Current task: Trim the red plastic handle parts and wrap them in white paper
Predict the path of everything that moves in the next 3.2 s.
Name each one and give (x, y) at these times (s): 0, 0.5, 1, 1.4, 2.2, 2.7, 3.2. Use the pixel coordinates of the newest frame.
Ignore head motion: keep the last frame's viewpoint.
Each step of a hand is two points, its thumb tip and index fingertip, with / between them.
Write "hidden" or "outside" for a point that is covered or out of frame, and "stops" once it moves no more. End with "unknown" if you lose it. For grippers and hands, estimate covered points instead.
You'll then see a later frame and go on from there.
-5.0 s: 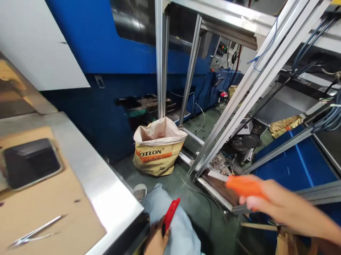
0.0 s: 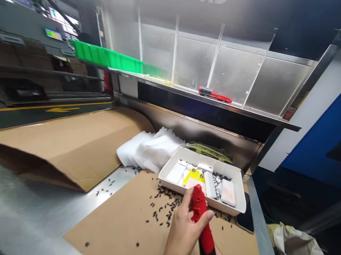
red plastic handle with black grip: (202, 221) (201, 187) (199, 165) (198, 152) (219, 199) (224, 214) (213, 243)
white paper sleeve: hidden hidden (172, 145) (179, 158) (193, 175) (202, 185) (190, 208)
left hand: (210, 206)/(199, 187) (175, 151)/(173, 150) (167, 143)/(167, 143) (174, 169)/(170, 169) (197, 173)/(197, 172) (204, 185)/(204, 183) (211, 240)/(211, 231)

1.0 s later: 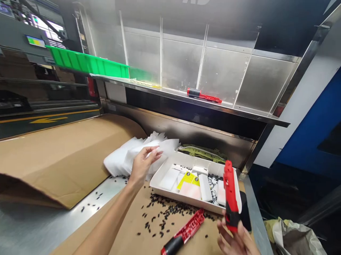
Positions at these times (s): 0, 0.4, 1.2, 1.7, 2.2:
red plastic handle with black grip: (191, 170) (191, 156) (214, 204) (218, 220) (206, 254)
white paper sleeve: (163, 151) (170, 164) (186, 181) (194, 192) (181, 218)
left hand: (157, 149)/(157, 149) (165, 176)/(161, 176) (190, 178)/(190, 177) (196, 191)/(197, 188) (203, 252)/(205, 240)

